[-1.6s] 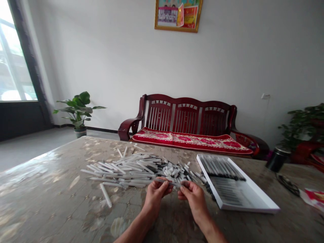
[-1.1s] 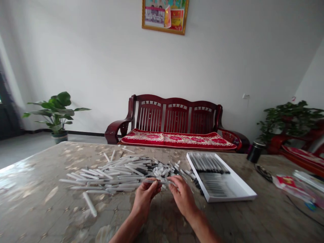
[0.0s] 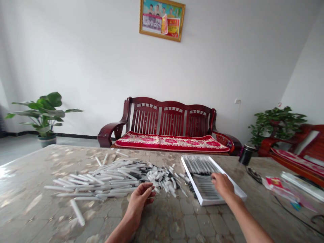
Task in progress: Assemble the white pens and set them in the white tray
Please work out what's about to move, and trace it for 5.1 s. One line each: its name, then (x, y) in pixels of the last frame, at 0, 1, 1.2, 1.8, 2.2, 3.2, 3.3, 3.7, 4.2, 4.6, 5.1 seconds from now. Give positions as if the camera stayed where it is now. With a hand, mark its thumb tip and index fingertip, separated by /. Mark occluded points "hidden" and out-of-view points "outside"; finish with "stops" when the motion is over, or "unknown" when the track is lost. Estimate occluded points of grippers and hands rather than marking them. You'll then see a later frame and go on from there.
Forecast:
white pen: hidden hidden hidden hidden (131, 191) (125, 181) (125, 182) (140, 185) (147, 188) (143, 185) (142, 186)
thin pen refill: hidden hidden hidden (173, 178) (173, 182) (166, 188) (165, 188) (157, 191) hidden hidden hidden
left hand: (155, 187)/(151, 185) (152, 186)/(149, 186) (150, 185)/(147, 185) (122, 190)/(127, 185) (127, 196)/(131, 190) (124, 181)/(125, 181) (124, 181)/(126, 181) (146, 181)/(142, 186) (146, 187)/(144, 188) stops
right hand: (214, 181)/(210, 180) (182, 179)/(178, 178) (181, 180)/(178, 180) (174, 180)/(173, 180) (173, 184)/(172, 183) (167, 188)/(166, 188) (166, 189)/(166, 189) (159, 194)/(161, 194) (172, 181)/(171, 182) (191, 184)/(186, 183) (191, 187)/(186, 185)

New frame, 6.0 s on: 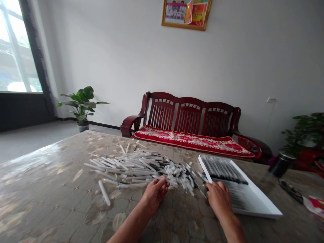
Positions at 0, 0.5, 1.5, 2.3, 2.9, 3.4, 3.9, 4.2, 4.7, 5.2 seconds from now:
white pen: (162, 178) (162, 178) (168, 180) (171, 182) (171, 182) (172, 183) (172, 183) (172, 184) (177, 187) (162, 166)
left hand: (165, 178)/(162, 179) (167, 179)/(165, 179) (172, 179)/(167, 180) (172, 181)/(167, 182) (173, 182)/(168, 183) (174, 182)/(168, 183) (173, 182)/(168, 183) (174, 183)/(169, 184) (173, 192)/(176, 188) (163, 172)/(166, 175)
right hand: (211, 189)/(205, 188) (210, 190)/(206, 189) (183, 186)/(182, 185) (183, 184)/(181, 192) (183, 183)/(181, 193) (182, 184)/(181, 193) (185, 182)/(182, 195) (183, 182)/(182, 195) (191, 179)/(191, 194) (190, 188)/(186, 185)

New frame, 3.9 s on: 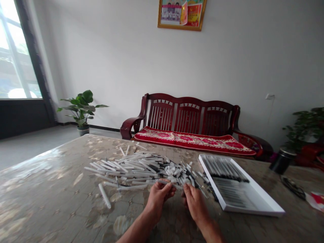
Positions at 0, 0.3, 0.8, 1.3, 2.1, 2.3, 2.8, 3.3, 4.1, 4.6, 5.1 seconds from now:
white pen: (172, 184) (172, 185) (177, 188) (162, 167) (162, 175) (163, 177) (165, 178) (170, 180) (173, 190) (172, 187) (219, 177)
left hand: (173, 183)/(169, 185) (174, 183)/(169, 185) (174, 193)/(176, 189) (163, 173)/(166, 176) (167, 176)/(167, 175) (169, 177)/(167, 177) (170, 178)/(167, 178) (173, 181)/(170, 181) (176, 193)/(176, 192) (176, 190)/(174, 189) (171, 207)/(173, 203)
right hand: (185, 182)/(182, 195) (184, 182)/(183, 196) (191, 179)/(191, 195) (191, 188)/(187, 185) (193, 188)/(191, 189) (192, 184)/(191, 186) (190, 187)/(185, 180) (182, 190)/(178, 181) (179, 200)/(176, 194) (176, 195)/(176, 194) (223, 181)/(220, 180)

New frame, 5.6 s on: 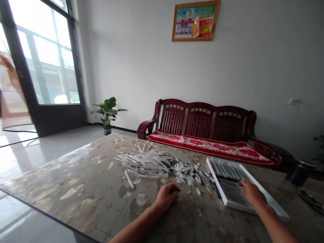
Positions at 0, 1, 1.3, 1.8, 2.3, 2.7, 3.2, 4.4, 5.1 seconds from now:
white pen: hidden (155, 173) (155, 174) (146, 174) (152, 173) (163, 173) (165, 169) (170, 170) (173, 173)
left hand: (176, 195)/(180, 193) (149, 188)/(151, 174) (149, 177)/(153, 174) (141, 170)/(142, 174) unknown
right hand: (242, 185)/(237, 184) (161, 179)/(160, 179) (160, 176)/(159, 176) (153, 174)/(151, 173) (160, 174)/(158, 174) (169, 175)/(167, 176) (181, 171)/(177, 172) (177, 172)/(178, 169) (211, 182)/(207, 179)

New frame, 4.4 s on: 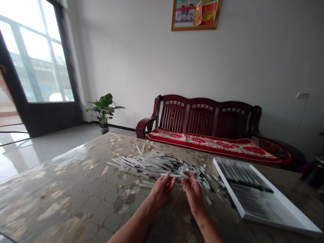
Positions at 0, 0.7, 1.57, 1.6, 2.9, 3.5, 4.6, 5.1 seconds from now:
white pen: (174, 175) (177, 179) (174, 176) (174, 176) (176, 177) (176, 177) (177, 176) (182, 178)
left hand: (168, 174)/(168, 174) (173, 176)/(172, 175) (172, 173)/(170, 174) (172, 173)/(170, 174) (174, 173)/(170, 175) (175, 175)/(171, 177) (176, 177)/(173, 177) (180, 187)/(180, 184)
right hand: (183, 178)/(183, 173) (220, 186)/(216, 183) (205, 181)/(205, 181) (205, 181)/(204, 180) (187, 181)/(185, 178) (187, 179)/(184, 173) (186, 176)/(183, 175) (191, 175)/(189, 175)

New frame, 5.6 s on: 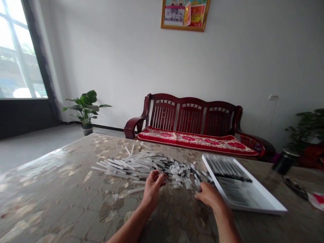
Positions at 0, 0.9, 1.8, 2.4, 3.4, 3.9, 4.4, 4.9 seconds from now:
white pen: (158, 169) (165, 176) (166, 180) (207, 167) hidden hidden hidden hidden
left hand: (165, 173)/(162, 174) (165, 173)/(159, 174) (168, 179)/(164, 179) (172, 185)/(168, 182) (172, 189)/(171, 190) (166, 182)/(168, 192) (163, 179)/(165, 185) (166, 174)/(165, 180)
right hand: (200, 195)/(201, 194) (177, 183)/(172, 180) (172, 187)/(170, 188) (204, 171)/(201, 170) (243, 183)/(238, 185) (173, 171)/(172, 167) (166, 173)/(164, 172) (187, 179)/(184, 177)

